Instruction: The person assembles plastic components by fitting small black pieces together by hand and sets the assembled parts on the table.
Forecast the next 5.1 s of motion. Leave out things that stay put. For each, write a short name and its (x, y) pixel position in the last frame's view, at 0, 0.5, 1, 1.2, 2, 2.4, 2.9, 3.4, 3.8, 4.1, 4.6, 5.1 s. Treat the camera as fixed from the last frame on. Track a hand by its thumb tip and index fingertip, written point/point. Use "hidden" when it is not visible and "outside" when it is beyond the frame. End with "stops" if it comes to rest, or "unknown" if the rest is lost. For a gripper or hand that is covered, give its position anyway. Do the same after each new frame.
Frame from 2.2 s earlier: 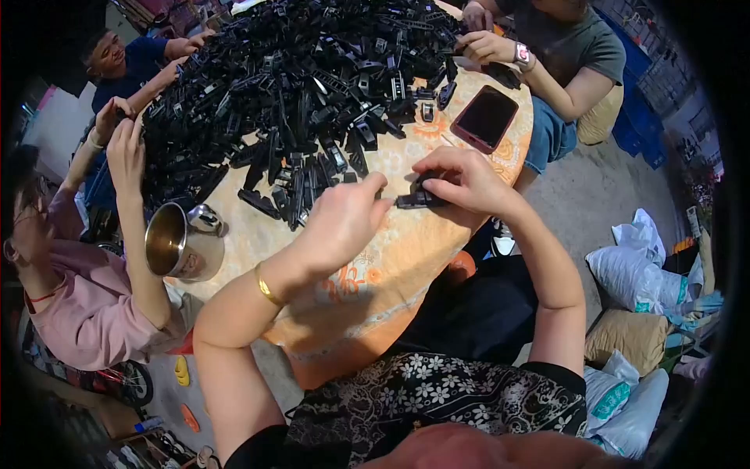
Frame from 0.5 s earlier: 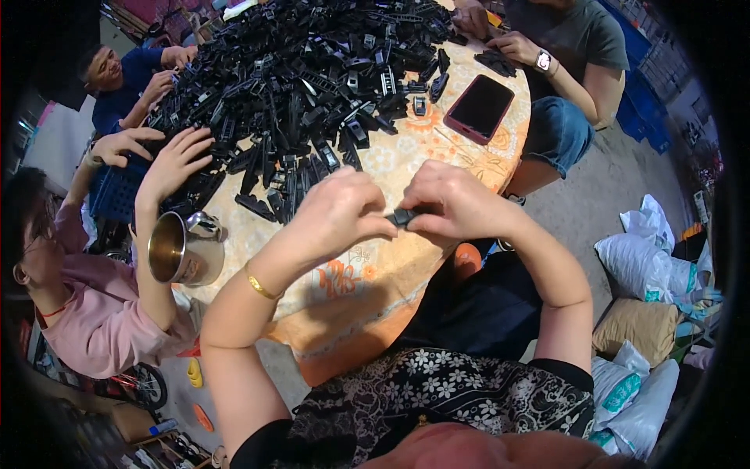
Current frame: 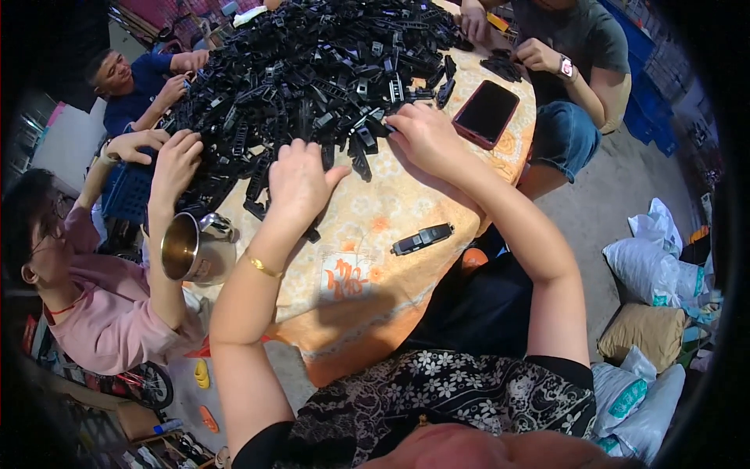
long black plastic part: hidden (358, 180) (413, 220) (419, 211) (447, 259) hidden hidden hidden hidden hidden hidden hidden
small black plastic cap: (390, 122) (427, 176) (443, 179) (437, 200) hidden hidden hidden hidden hidden hidden hidden hidden
long black plastic part: hidden hidden (369, 163) (369, 163) (369, 163) (375, 179) (377, 190) (383, 198) (390, 204) (396, 205) (430, 248) hidden
small black plastic cap: (425, 112) (425, 112) (425, 112) (425, 112) (425, 112) (420, 112) (410, 178) (417, 183) (410, 203) (413, 201) hidden hidden
left hand: (342, 168)/(314, 159) (358, 199)/(339, 197) (403, 217)/(416, 200) (403, 228)/(405, 211) (344, 195)/(336, 163) (370, 188)/(382, 168) (376, 188)/(375, 178) (391, 218)/(390, 196) (378, 214)/(377, 194) (385, 224)/(376, 211) (358, 237)/(338, 192) (385, 187)/(364, 137)
right hand: (394, 137)/(390, 122) (432, 185)/(432, 169) (444, 192)/(446, 177) (443, 213)/(442, 194) (464, 261)/(453, 241) (419, 122)/(422, 112) (413, 167)/(410, 167) (425, 196)/(423, 177) (422, 214)/(419, 199) (427, 215)/(431, 203) (450, 257)/(447, 239) (403, 153)/(398, 132)

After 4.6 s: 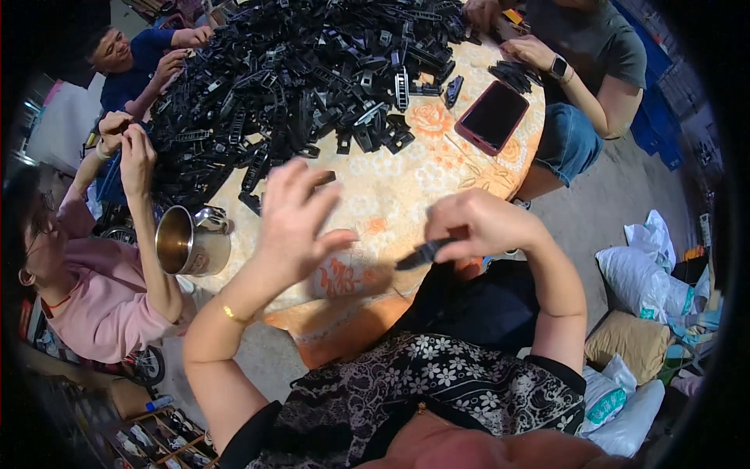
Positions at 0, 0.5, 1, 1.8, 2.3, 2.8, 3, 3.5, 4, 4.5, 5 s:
long black plastic part: hidden (365, 166) (367, 178) (416, 212) (419, 209) (429, 249) hidden hidden hidden hidden hidden
small black plastic cap: hidden (398, 141) (416, 152) (429, 196) (434, 204) hidden hidden hidden hidden hidden hidden
long black plastic part: hidden hidden hidden (323, 188) (323, 188) (336, 209) (352, 202) (397, 203) (405, 233) (404, 217) (402, 223)
small black plastic cap: hidden hidden (387, 165) (387, 165) (387, 165) (387, 165) (387, 165) (426, 172) (428, 181) (423, 212) (406, 222)
left hand: (354, 236)/(335, 190) (384, 184)/(365, 132) (352, 174)/(364, 155) (387, 234)/(402, 223) (398, 221)/(395, 209) (332, 224)/(331, 198) (331, 212)/(334, 194) (391, 238)/(393, 226) (384, 231)/(408, 223) (388, 233)/(380, 217) (388, 235)/(377, 217)
right hand: (443, 261)/(442, 243) (405, 151)/(401, 128) (426, 164)/(420, 149) (442, 206)/(434, 185) (451, 213)/(442, 194) (452, 257)/(442, 239) (412, 213)/(406, 189) (438, 181)/(439, 171) (433, 190)/(434, 174) (441, 225)/(431, 205) (418, 236)/(419, 216)

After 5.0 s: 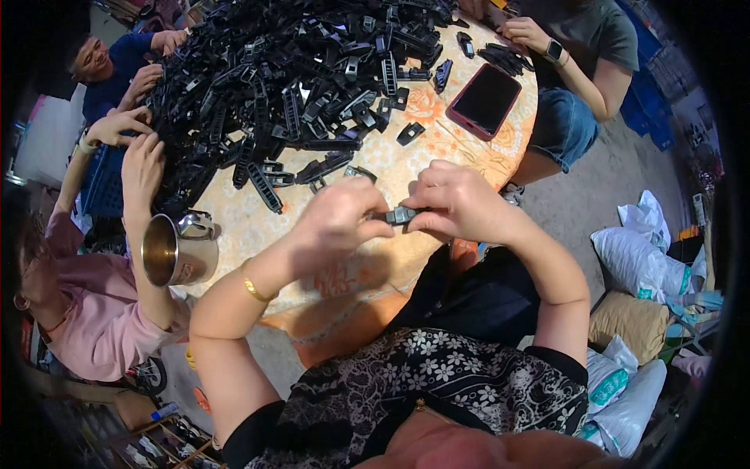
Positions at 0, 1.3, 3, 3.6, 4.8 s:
long black plastic part: (398, 216) (402, 249) stops
long black plastic part: (325, 166) (382, 185) (393, 246) stops
small black plastic cap: (361, 175) (398, 179) hidden hidden hidden
long black plastic part: (330, 145) (330, 145) (379, 186) (411, 231) (411, 231)
small black plastic cap: (410, 134) (410, 134) (388, 183) hidden hidden
long black plastic part: hidden hidden hidden (349, 170) (349, 190)
small black plastic cap: hidden hidden hidden (367, 128) (408, 153)
left hand: (385, 228)/(372, 210) (371, 198)/(363, 188) (373, 201)/(363, 188) (334, 188)/(328, 169) (342, 154)/(345, 165)
right hand: (415, 229)/(416, 208) (410, 186)/(404, 169) (398, 198)/(389, 179) (383, 129)/(371, 112) (406, 175)/(407, 154)

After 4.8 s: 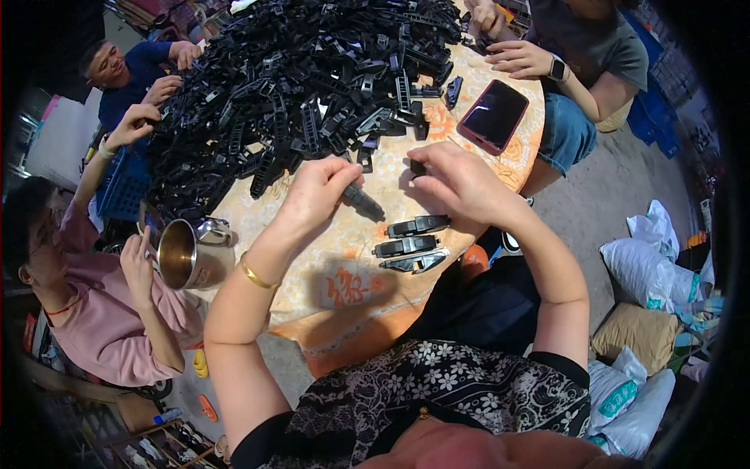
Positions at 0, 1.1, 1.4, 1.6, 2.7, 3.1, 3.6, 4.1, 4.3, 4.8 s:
long black plastic part: (362, 203) (396, 210) (400, 212) (414, 232) stops
small black plastic cap: (418, 168) (405, 206) (407, 209) hidden hidden hidden hidden hidden hidden hidden
long black plastic part: hidden hidden hidden hidden (353, 197) (393, 198) (396, 201) (400, 216) stops
small black plastic cap: hidden hidden hidden hidden (424, 187) (424, 177) (404, 198) hidden hidden hidden
long black plastic part: hidden hidden hidden hidden (375, 179) (375, 179) (375, 179) (386, 181) (397, 195) (396, 196)
small black plastic cap: hidden (386, 154) (386, 154) (386, 154) (386, 154) (386, 154) (386, 154) (386, 159) (410, 162) (412, 188)
left hand: (356, 169)/(358, 179) (391, 219)/(387, 212) (388, 217)/(376, 207) (311, 164)/(282, 144) (349, 206)/(342, 189) (384, 206)/(381, 192) (390, 210)/(384, 199) (370, 190)/(365, 181) (382, 210)/(379, 204) (379, 210)/(371, 202)
right hand: (417, 188)/(417, 168) (415, 218)/(407, 199) (415, 227)/(406, 199) (419, 188)/(407, 168) (437, 197)/(430, 180) (434, 190)/(427, 172) (421, 205)/(409, 191) (400, 167)/(383, 150) (413, 167)/(398, 156) (424, 198)/(417, 178)

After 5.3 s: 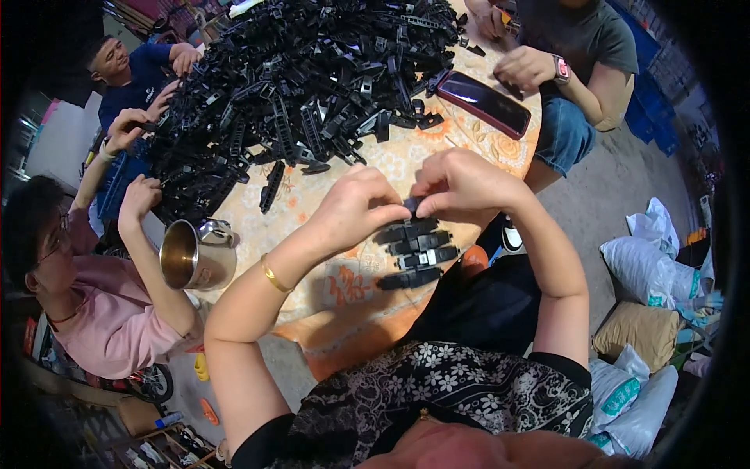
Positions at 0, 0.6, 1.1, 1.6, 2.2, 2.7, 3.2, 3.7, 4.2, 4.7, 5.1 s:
long black plastic part: (411, 206) (419, 264) stops
long black plastic part: hidden (372, 167) (346, 173) (396, 192) (402, 206) (413, 242) stops
small black plastic cap: hidden (410, 157) (416, 197) (432, 210) (411, 203) hidden hidden hidden hidden hidden hidden
long black plastic part: hidden hidden hidden hidden hidden hidden (335, 155) (387, 201) (384, 193) stops
small black plastic cap: hidden hidden hidden hidden hidden (377, 176) (412, 183) (407, 201) (409, 187) (407, 183) (398, 185)
left hand: (397, 211)/(390, 196) (365, 181)/(363, 150) (336, 179)/(342, 159) (392, 202)/(393, 174) (394, 214)/(391, 201) (308, 137)/(280, 116) (335, 143)/(347, 131) (377, 172)/(380, 188) (370, 203)/(366, 186) (371, 205)/(362, 197) (376, 207)/(366, 196)
right hand: (424, 210)/(427, 198) (412, 168)/(405, 148) (426, 204)/(414, 189) (443, 223)/(433, 206) (426, 213)/(419, 196) (393, 202)/(386, 181) (416, 183)/(414, 170) (422, 207)/(412, 188) (417, 200)/(412, 182) (416, 195)/(410, 177) (406, 199)/(398, 179)

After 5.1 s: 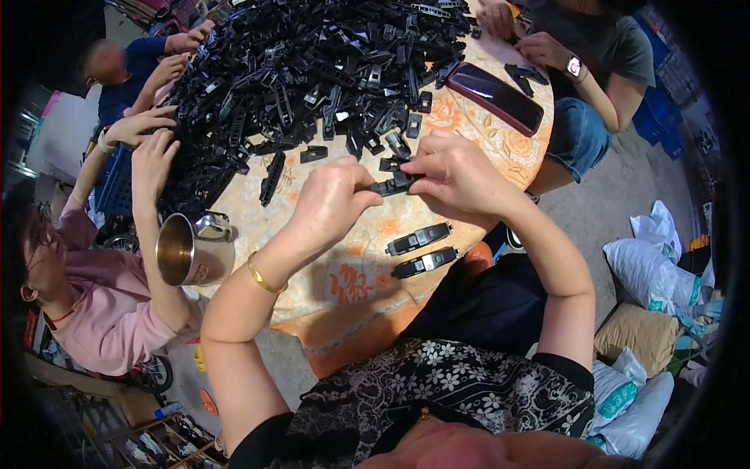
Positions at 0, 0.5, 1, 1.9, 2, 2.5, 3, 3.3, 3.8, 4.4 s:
long black plastic part: (418, 239) (426, 254) (428, 254) (428, 254) (428, 254) (428, 254) hidden hidden hidden hidden
long black plastic part: (393, 185) (412, 245) (423, 248) stops
long black plastic part: hidden hidden (356, 176) (395, 198) (395, 203) (390, 203) (399, 227) stops
small black plastic cap: (391, 164) (391, 164) (398, 164) (419, 183) (415, 186) (398, 200) hidden hidden hidden hidden
long black plastic part: hidden hidden hidden (361, 133) (361, 133) (361, 133) (359, 141) (348, 139) (377, 187) (392, 197)
small black plastic cap: hidden hidden hidden hidden hidden hidden (401, 152) (399, 158) (425, 195) (423, 179)
left hand: (379, 201)/(370, 190) (301, 183)/(272, 161) (357, 201)/(337, 169) (373, 214)/(375, 207) (378, 215)/(381, 204) (378, 214)/(374, 199) (369, 152)/(360, 131) (336, 156)/(337, 145) (363, 189)/(363, 179) (378, 203)/(376, 191)
right hand: (410, 194)/(403, 173) (425, 232)/(420, 212) (403, 175)/(398, 157) (426, 195)/(424, 176) (422, 202)/(417, 181) (408, 210)/(402, 190) (411, 170)/(408, 154) (410, 168)/(405, 152) (442, 184)/(433, 182) (422, 199)/(427, 174)

